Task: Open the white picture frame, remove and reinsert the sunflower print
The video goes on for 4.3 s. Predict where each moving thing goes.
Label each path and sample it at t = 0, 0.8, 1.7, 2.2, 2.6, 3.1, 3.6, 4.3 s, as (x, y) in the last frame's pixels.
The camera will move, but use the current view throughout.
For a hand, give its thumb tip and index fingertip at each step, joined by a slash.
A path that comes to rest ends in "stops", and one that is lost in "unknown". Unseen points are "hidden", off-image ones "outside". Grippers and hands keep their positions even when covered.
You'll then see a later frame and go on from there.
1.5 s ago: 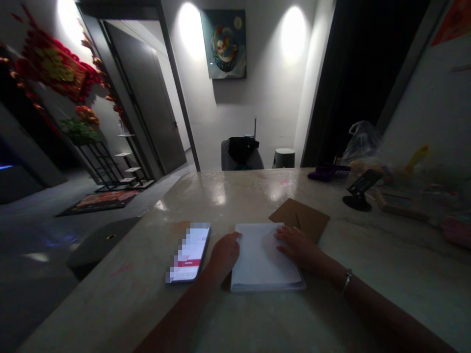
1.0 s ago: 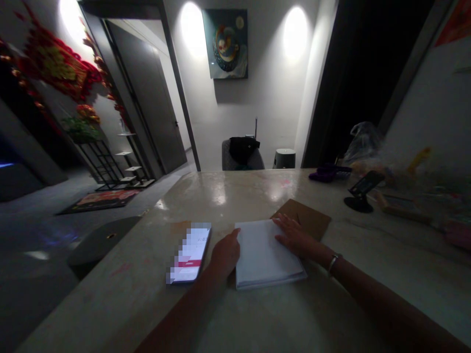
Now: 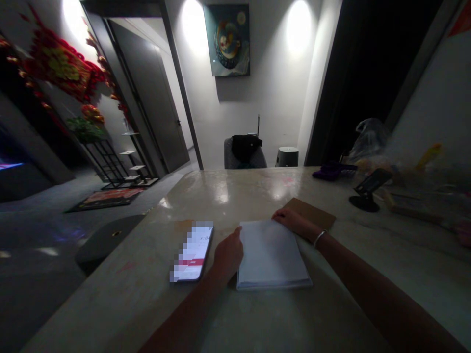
brown backing board with stand: (306, 220) (306, 220) (306, 220) (308, 221) (310, 219) (299, 220) (267, 250) (265, 249)
right hand: (275, 219)/(271, 223) (276, 221)/(273, 225) (282, 231)/(278, 232) (304, 226)/(309, 216) (313, 225)/(308, 216) (307, 227)/(299, 219) (276, 259)/(263, 253) (288, 236)/(282, 227)

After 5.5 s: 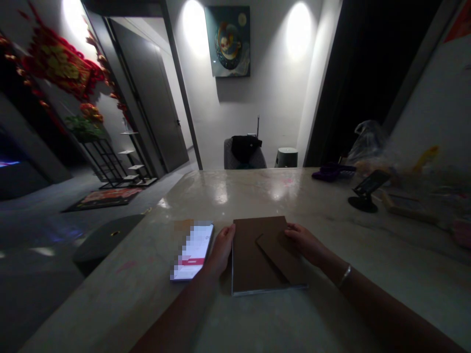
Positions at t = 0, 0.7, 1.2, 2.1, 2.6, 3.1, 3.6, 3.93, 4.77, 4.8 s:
white picture frame: (265, 255) (267, 259) (267, 262) (268, 263) (268, 265) (269, 239) (265, 234) (265, 242) (265, 247) (265, 247)
brown backing board with stand: (265, 253) (267, 258) (267, 261) (268, 263) (268, 265) (269, 238) (265, 232) (265, 240) (265, 246) (265, 246)
left hand: (236, 224)/(241, 229) (240, 229)/(242, 230) (241, 227)/(243, 232) (246, 230)/(245, 228) (245, 231)/(243, 230) (245, 236)/(245, 228) (245, 241)/(243, 234) (239, 238)/(238, 230) stops
right hand: (285, 232)/(280, 225) (282, 226)/(280, 219) (282, 225)/(280, 218) (282, 226)/(282, 230) (281, 227)/(280, 231) (290, 228)/(285, 229) (286, 246)/(277, 237) (290, 251)/(279, 244) (289, 239)/(283, 236) (289, 239)/(283, 237)

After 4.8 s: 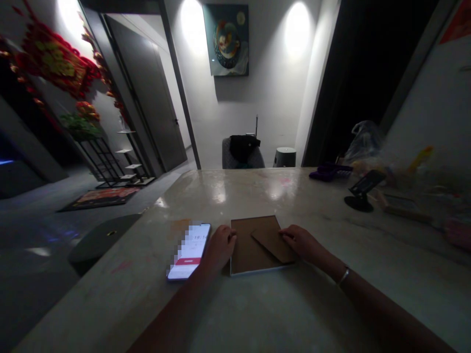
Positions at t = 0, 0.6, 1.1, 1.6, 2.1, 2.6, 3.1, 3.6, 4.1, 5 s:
left hand: (233, 235)/(236, 233) (229, 232)/(233, 209) (229, 236)/(233, 212) (234, 231)/(233, 236) (232, 222)/(234, 219) (232, 222)/(234, 216) (231, 219)/(236, 216) (240, 231)/(247, 228) (240, 231)/(246, 227) (240, 245)/(249, 234)
right hand: (284, 236)/(278, 234) (288, 229)/(283, 207) (287, 232)/(279, 212) (270, 253)/(259, 232) (276, 255)/(269, 243) (272, 255)/(264, 236) (271, 254)/(265, 236) (273, 248)/(269, 231) stops

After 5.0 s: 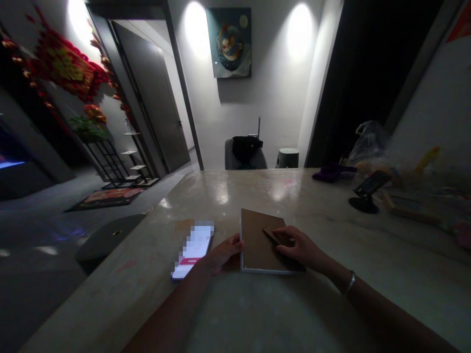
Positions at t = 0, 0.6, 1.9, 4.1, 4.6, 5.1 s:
white picture frame: (269, 244) (268, 251) (266, 252) (255, 247) (250, 246) (262, 247)
brown backing board with stand: (269, 242) (268, 249) (266, 251) (302, 214) (297, 214) (303, 215)
left hand: (245, 245)/(255, 234) (240, 222)/(245, 221) (237, 220)/(241, 219) (231, 231)/(227, 221) (226, 236)/(226, 223) (237, 236)/(238, 219)
right hand: (278, 248)/(273, 232) (278, 252)/(270, 238) (277, 253)/(268, 239) (301, 219)/(297, 217) (320, 221)/(324, 213) (279, 237)/(273, 231)

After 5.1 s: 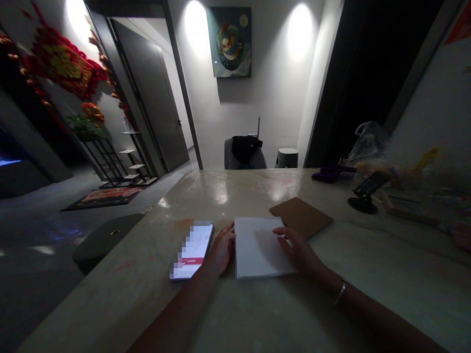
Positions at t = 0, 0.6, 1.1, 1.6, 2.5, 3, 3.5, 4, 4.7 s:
white picture frame: (263, 248) (268, 251) (275, 251) (272, 252) (272, 258) (272, 261) (272, 257) (267, 254) (267, 252)
sunflower print: (263, 246) (267, 248) (274, 243) (276, 246) (269, 230) (270, 243) (270, 254) (266, 253) (266, 251)
left hand: (238, 237)/(239, 220) (244, 233)/(247, 225) (255, 229)/(247, 219) (260, 241)/(248, 221) unknown
right hand: (281, 239)/(275, 233) (273, 249)/(268, 240) (263, 259)/(262, 237) (260, 247)/(267, 224) (277, 232)/(273, 224) (288, 231)/(287, 221) (291, 239)/(286, 237) (287, 243)/(283, 241) (287, 243)/(283, 239)

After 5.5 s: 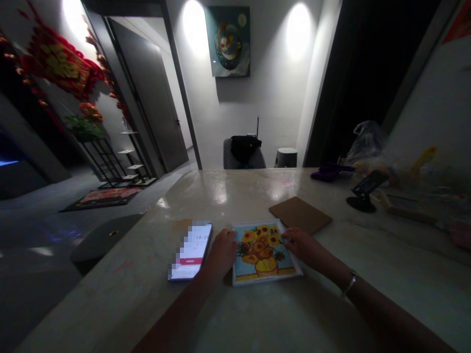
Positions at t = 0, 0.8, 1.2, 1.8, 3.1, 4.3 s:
brown backing board with stand: (301, 216) (301, 218) (300, 212) (273, 218) (268, 243) (265, 247)
left hand: (237, 241)/(239, 235) (239, 242)/(236, 230) (239, 245)/(239, 234) (241, 244)/(243, 235) (236, 241)/(239, 231) (244, 262)/(239, 235)
right hand: (287, 243)/(279, 239) (319, 220)/(325, 214) (322, 213)/(324, 208) (287, 237)/(278, 227) (291, 235)/(287, 230) (292, 257)/(280, 233)

